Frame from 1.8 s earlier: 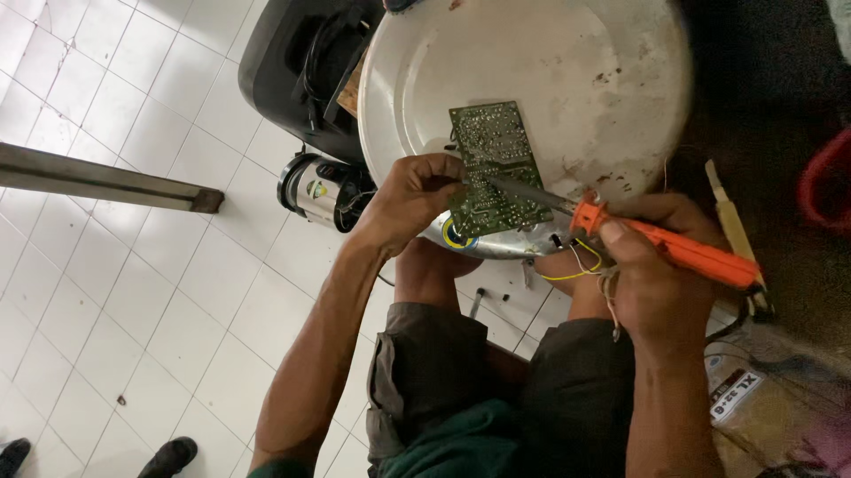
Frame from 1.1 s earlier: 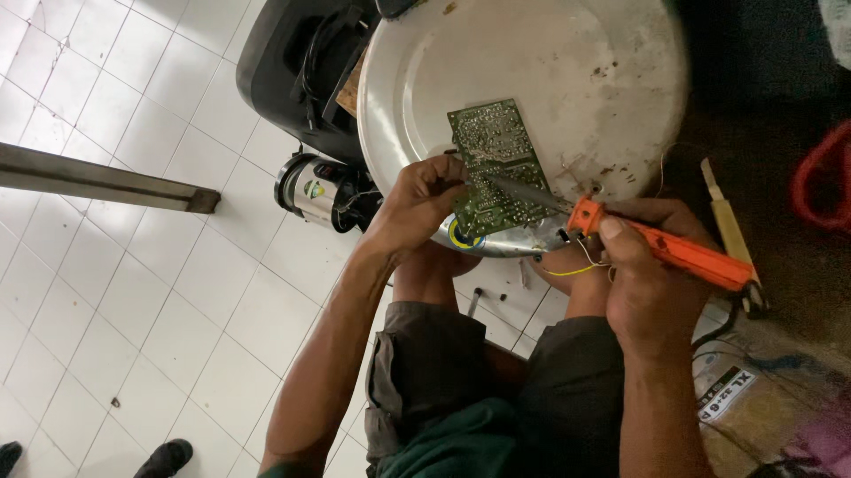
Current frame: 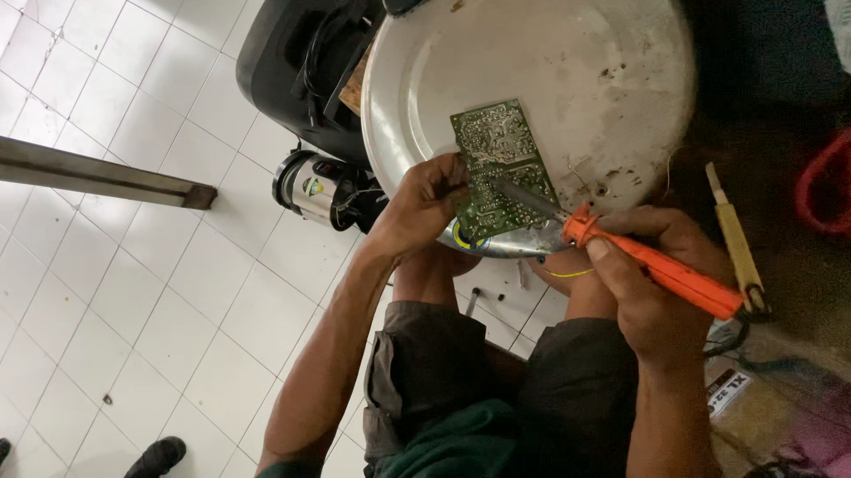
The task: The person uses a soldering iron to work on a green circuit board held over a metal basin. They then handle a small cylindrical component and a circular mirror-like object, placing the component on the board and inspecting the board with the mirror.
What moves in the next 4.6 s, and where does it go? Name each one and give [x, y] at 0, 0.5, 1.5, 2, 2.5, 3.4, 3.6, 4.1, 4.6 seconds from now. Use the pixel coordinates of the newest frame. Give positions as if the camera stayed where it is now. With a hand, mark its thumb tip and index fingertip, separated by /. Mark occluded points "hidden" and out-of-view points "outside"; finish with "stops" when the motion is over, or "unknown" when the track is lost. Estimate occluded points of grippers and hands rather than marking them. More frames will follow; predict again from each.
orange-handled soldering iron: [614, 246] [612, 247] [639, 245] [627, 247] [616, 239] [630, 216] [633, 214] [635, 205] [638, 207]
left hand: [476, 191]/[470, 193] [472, 191]/[463, 196] [471, 194]/[469, 192] [484, 250]/[468, 232] [458, 238]/[464, 228] [456, 191]/[465, 189] [460, 184]/[463, 192] [457, 193]/[468, 193] [462, 186]/[468, 194]
right hand: [601, 239]/[612, 225] [600, 240]/[613, 228] [636, 235]/[638, 224] [622, 243]/[625, 226] [617, 239]/[620, 221] [625, 201]/[631, 202] [628, 199]/[632, 201] [629, 189]/[632, 190] [626, 196]/[623, 186]

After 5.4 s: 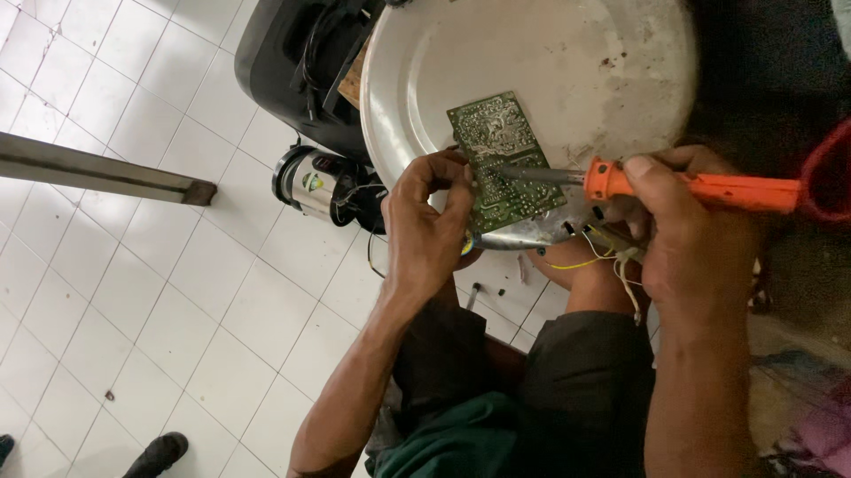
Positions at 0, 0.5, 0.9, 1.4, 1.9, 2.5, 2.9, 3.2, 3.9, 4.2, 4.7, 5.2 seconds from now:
orange-handled soldering iron: [644, 185] [643, 184] [647, 159] [647, 164] [645, 153] [644, 156] [650, 165] [648, 169] [646, 177] [647, 177] [648, 180] [647, 185]
left hand: [465, 176]/[464, 187] [465, 174]/[465, 185] [464, 179]/[465, 185] [464, 176]/[466, 183] [463, 180]/[465, 184] [467, 179]/[470, 184] [469, 175]/[467, 188] [470, 159]/[471, 168] [468, 165]/[462, 169] [465, 180]/[464, 169] [471, 168]/[466, 168] [470, 167]/[464, 168]
right hand: [640, 163]/[647, 174] [642, 169]/[645, 175] [640, 149]/[642, 144] [641, 164]/[633, 147] [645, 141]/[643, 144] [646, 142]/[646, 140] [643, 160]/[644, 144] [641, 171]/[636, 154] [641, 182]/[640, 161] [647, 181]/[644, 162] [643, 184]/[641, 164] [639, 188]/[638, 168]

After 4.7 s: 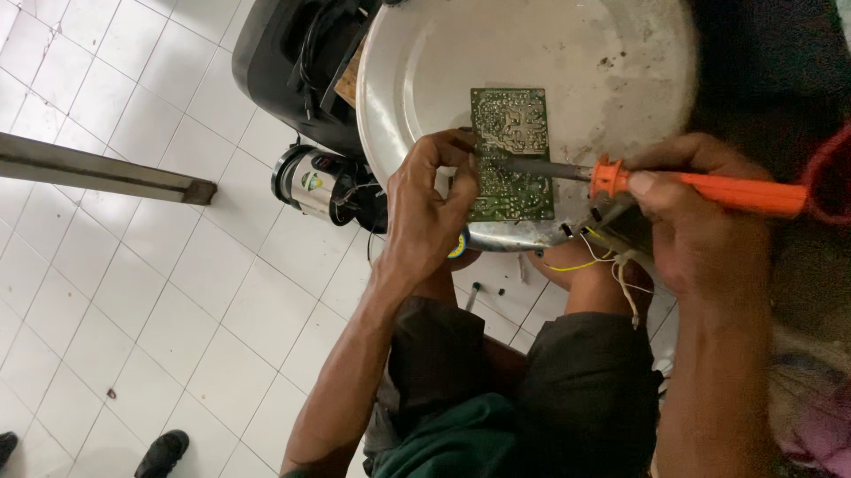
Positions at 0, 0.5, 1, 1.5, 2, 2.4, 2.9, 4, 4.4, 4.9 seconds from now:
orange-handled soldering iron: [646, 182] [645, 188] [644, 185] [637, 197] [626, 217] [622, 208] [624, 207] [635, 198] [637, 195] [641, 192]
left hand: [467, 170]/[462, 170] [466, 169]/[460, 169] [468, 167]/[460, 168] [469, 165]/[463, 165] [467, 165]/[461, 167] [473, 142]/[469, 147] [467, 145]/[463, 150] [473, 153]/[471, 153] stops
right hand: [641, 186]/[640, 166] [637, 191]/[636, 170] [638, 189]/[636, 167] [631, 207]/[629, 184] [603, 217]/[606, 203] [602, 211]/[607, 195] [610, 208]/[615, 188] [628, 192]/[630, 177] [634, 193]/[630, 178] [638, 190]/[635, 177]

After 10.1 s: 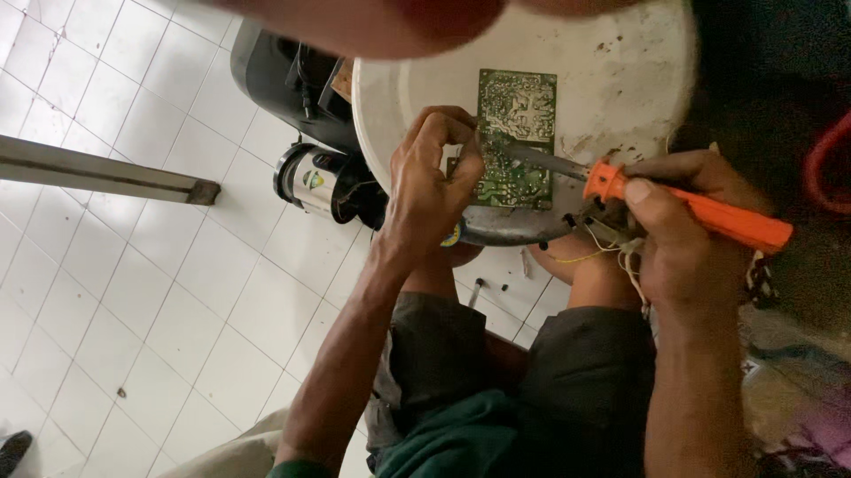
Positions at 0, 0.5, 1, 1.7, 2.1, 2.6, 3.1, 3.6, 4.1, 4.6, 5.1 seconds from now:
orange-handled soldering iron: [640, 193] [641, 188] [630, 184] [632, 183] [631, 184] [630, 189] [633, 187] [619, 202] [630, 199] [634, 201] [641, 198]
blue and yellow solder spool: [451, 234] [451, 234] [451, 234] [451, 234] [451, 234] [451, 234] [451, 234] [451, 234] [451, 234] [457, 253] [511, 267]
left hand: [472, 151]/[470, 147] [472, 155]/[471, 145] [477, 148]/[473, 141] [476, 144]/[470, 144] [472, 152]/[473, 147] [473, 138]/[465, 147] [472, 134]/[471, 137] [469, 123]/[468, 130] [463, 113]/[462, 120] [496, 130]/[492, 127] [485, 164]/[504, 161]
right hand: [640, 189]/[634, 175] [641, 183]/[636, 171] [638, 184]/[636, 169] [636, 183]/[634, 172] [635, 182]/[634, 170] [633, 191]/[633, 174] [640, 186]/[635, 174] [624, 195]/[627, 190] [637, 193]/[636, 181] [641, 196]/[645, 187] [651, 194]/[650, 184]

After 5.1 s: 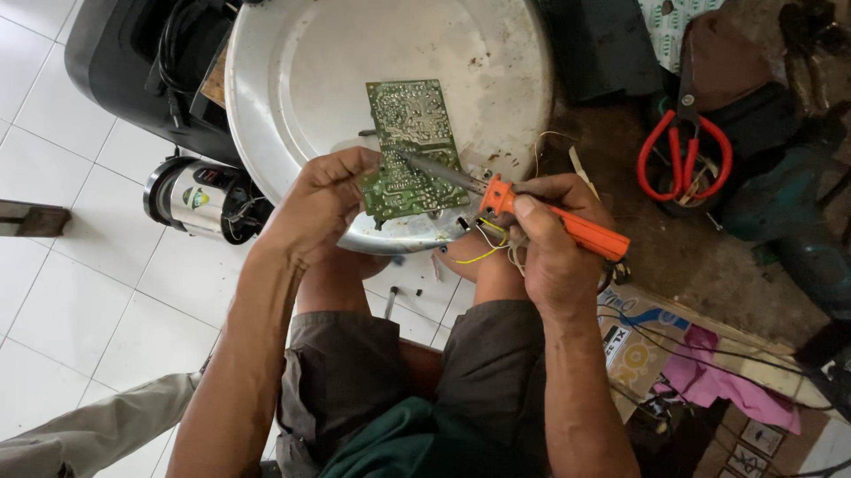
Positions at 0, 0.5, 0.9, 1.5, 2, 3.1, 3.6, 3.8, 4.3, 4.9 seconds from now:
orange-handled soldering iron: [513, 203] [519, 204] [522, 206] [517, 207] [529, 196] [498, 238] [510, 219] [508, 218] [523, 221] [483, 164]
blue and yellow solder spool: [415, 280] [466, 289] stops
left hand: [374, 177]/[392, 173] [400, 168]/[399, 161] [398, 166]/[396, 160] [384, 176]/[387, 165] [378, 181]/[384, 175] [389, 179]/[386, 174] [386, 174]/[386, 172] [374, 186]/[388, 174] [387, 186]/[390, 184] [404, 174]/[408, 178]
right hand: [520, 199]/[520, 190] [526, 207]/[526, 196] [525, 206]/[526, 197] [523, 208]/[523, 198] [541, 187]/[537, 186] [498, 237]/[500, 224] [516, 210]/[513, 206] [516, 212]/[513, 205] [529, 213]/[525, 207] [450, 192]/[466, 156]

